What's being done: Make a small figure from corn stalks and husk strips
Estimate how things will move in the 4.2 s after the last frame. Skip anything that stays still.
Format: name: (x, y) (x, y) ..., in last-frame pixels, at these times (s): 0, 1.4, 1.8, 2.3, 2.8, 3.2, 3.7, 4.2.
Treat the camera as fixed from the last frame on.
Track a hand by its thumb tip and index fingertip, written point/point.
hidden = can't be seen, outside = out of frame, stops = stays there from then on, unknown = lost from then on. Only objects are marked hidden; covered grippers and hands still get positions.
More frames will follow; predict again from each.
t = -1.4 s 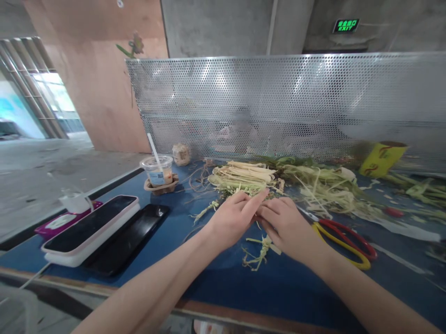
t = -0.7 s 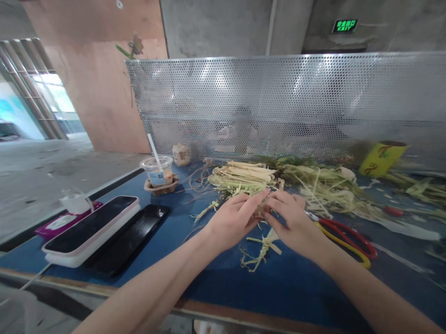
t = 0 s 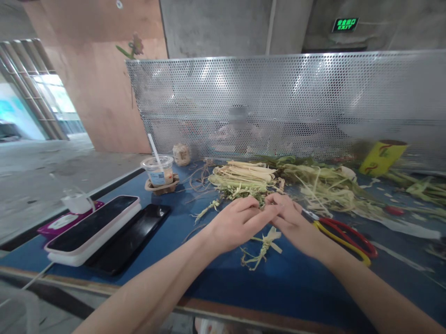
left hand: (261, 218)/(280, 207) (262, 215)/(274, 196) (262, 213)/(266, 204) (262, 211)/(259, 212) (264, 216)/(260, 217) stops
right hand: (269, 210)/(267, 216) (268, 215)/(262, 213) (267, 218)/(265, 217) stops

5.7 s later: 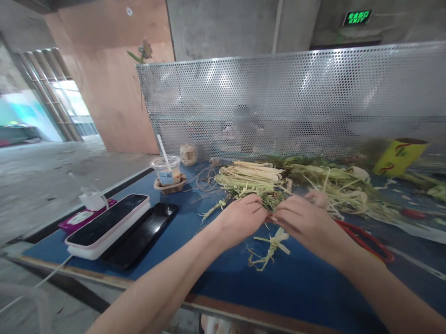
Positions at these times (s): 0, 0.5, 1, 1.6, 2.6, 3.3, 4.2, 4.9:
corn husk figure: (272, 246) (272, 246) (272, 246) (272, 246) (272, 246) (279, 218) (278, 224) (279, 229)
short pale husk strip: hidden hidden hidden hidden (279, 207) (288, 211) (289, 217) (288, 221)
left hand: (269, 218)/(264, 219) (264, 218)/(263, 219) (269, 216)/(266, 217) (268, 211)/(268, 210) (278, 248)/(279, 204) (275, 213)/(277, 209) (276, 214)/(266, 194) (282, 220)/(278, 207)
right hand: (278, 218)/(276, 223) (275, 220)/(275, 221) (277, 214)/(285, 227) (282, 211)/(283, 221) (284, 205)/(285, 211) (292, 208)/(293, 213) (283, 211)/(288, 212) (282, 218)/(285, 217)

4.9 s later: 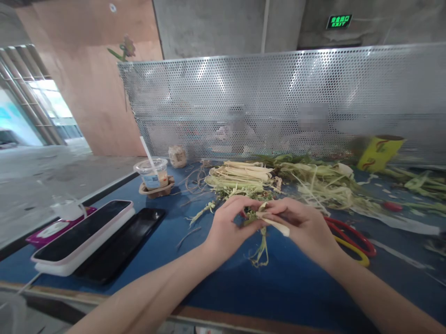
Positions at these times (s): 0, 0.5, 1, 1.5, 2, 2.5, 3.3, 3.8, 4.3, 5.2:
corn husk figure: (263, 232) (265, 232) (266, 235) (264, 230) (263, 235) (268, 232) (260, 223) (261, 225) (261, 226) (268, 224)
short pale husk strip: (273, 223) (272, 221) (271, 218) (266, 211) (269, 214) (258, 204) (254, 198) (256, 198) (258, 199) (268, 207)
left hand: (267, 222)/(263, 209) (265, 221)/(263, 208) (269, 226)/(265, 212) (265, 217)/(268, 215) (262, 217)/(267, 213) (263, 213)/(260, 215) (254, 208)/(251, 213) (253, 208)/(251, 216) (255, 209)/(254, 216) (259, 217)/(264, 220)
right hand: (267, 220)/(270, 218) (270, 216)/(270, 221) (274, 218)/(269, 225) (271, 217)/(267, 220) (267, 217)/(266, 219) (262, 219)/(260, 218) (259, 219)/(256, 207) (259, 218)/(257, 210) (257, 218)/(255, 212) (263, 224)/(256, 213)

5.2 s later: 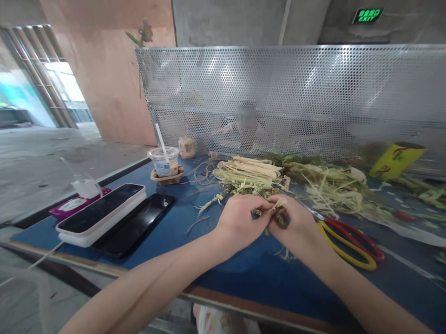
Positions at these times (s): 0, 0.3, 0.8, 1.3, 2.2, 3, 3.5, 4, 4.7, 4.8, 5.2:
corn husk figure: (279, 217) (280, 219) (281, 217) (275, 213) (272, 212) (259, 207) (229, 191) (225, 198) (264, 206) stops
short pale husk strip: (280, 201) (280, 202) (280, 200) (269, 192) (269, 194) (252, 180) (217, 165) (213, 172) (264, 185) stops
short piece of twine: (197, 222) (197, 222) (197, 222) (197, 222) (197, 222) (197, 222) (186, 231) hidden hidden hidden hidden
left hand: (270, 210)/(275, 214) (269, 211)/(276, 215) (268, 209)/(273, 211) (266, 202)/(267, 206) (268, 203)/(270, 206) (255, 190)/(249, 193) (223, 174)/(221, 174) (220, 184)/(219, 184) (266, 193)/(263, 191) (266, 193)/(265, 192) (262, 193)/(261, 192)
right hand: (273, 217)/(267, 207) (274, 218)/(265, 207) (275, 218)/(265, 199) (271, 209)/(274, 202) (267, 210)/(273, 206) (256, 193)/(252, 198) (191, 225)/(191, 231) (227, 188)/(223, 190) (266, 193)/(265, 193) (267, 193)/(266, 193) (263, 194)/(263, 196)

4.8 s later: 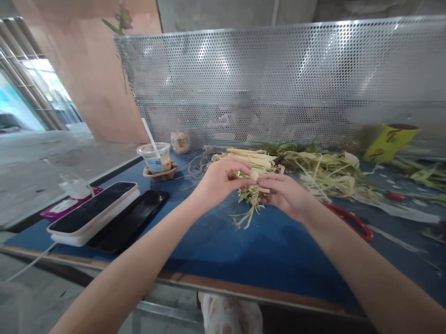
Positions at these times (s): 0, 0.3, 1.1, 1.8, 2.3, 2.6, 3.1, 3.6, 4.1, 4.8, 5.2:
corn husk figure: (254, 195) (252, 197) (250, 198) (254, 195) (254, 194) (254, 193) (253, 196) (254, 199) (261, 204) (254, 201) (256, 201)
short pale husk strip: (254, 174) (251, 176) (247, 174) (248, 174) (245, 172) (246, 173) (249, 173) (252, 176) (260, 183) (250, 178) (251, 177)
left hand: (254, 182)/(254, 181) (251, 182)/(251, 182) (250, 183)/(248, 182) (251, 181)/(248, 179) (252, 180)/(248, 180) (249, 178)/(248, 178) (250, 181)/(243, 183) (250, 182)/(246, 185) (260, 190)/(254, 191) (258, 187)/(254, 191) (255, 186)/(254, 195)
right hand: (256, 183)/(256, 182) (252, 183)/(253, 186) (242, 190)/(245, 184) (254, 179)/(250, 179) (258, 177)/(256, 177) (260, 178)/(257, 181) (265, 179)/(260, 172) (267, 183)/(262, 184) (266, 183)/(263, 185) (260, 193)/(254, 186) (267, 197)/(256, 192)

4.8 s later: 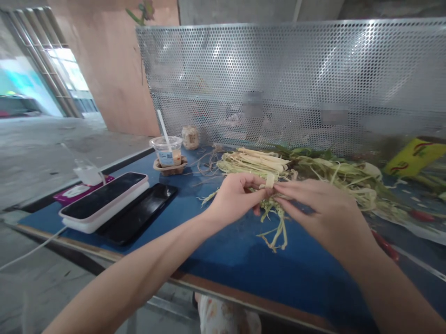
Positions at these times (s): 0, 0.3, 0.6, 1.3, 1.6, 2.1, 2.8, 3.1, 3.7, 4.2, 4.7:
corn husk figure: (273, 206) (275, 206) (272, 209) (266, 213) (271, 210) (276, 209) (275, 207) (276, 206) (276, 209) (279, 205) (286, 210)
short pale husk strip: (270, 181) (271, 180) (271, 182) (266, 184) (268, 182) (271, 183) (268, 179) (268, 179) (269, 181) (275, 177) (285, 180)
left hand: (280, 191)/(273, 195) (276, 189)/(272, 199) (273, 191)/(269, 201) (264, 192)/(261, 201) (268, 192)/(264, 202) (271, 193)/(268, 203) (271, 188)/(265, 199) (271, 188)/(267, 199) (273, 191)/(266, 203) (276, 187)/(272, 177) (279, 194)/(284, 198)
right hand: (280, 198)/(273, 189) (288, 202)/(274, 196) (283, 204)/(274, 203) (264, 200)/(274, 206) (281, 206)/(272, 203) (288, 216)/(277, 212) (280, 202)/(276, 195) (280, 199)/(275, 194) (282, 205)/(267, 195) (286, 187)/(286, 187) (289, 186)/(291, 191)

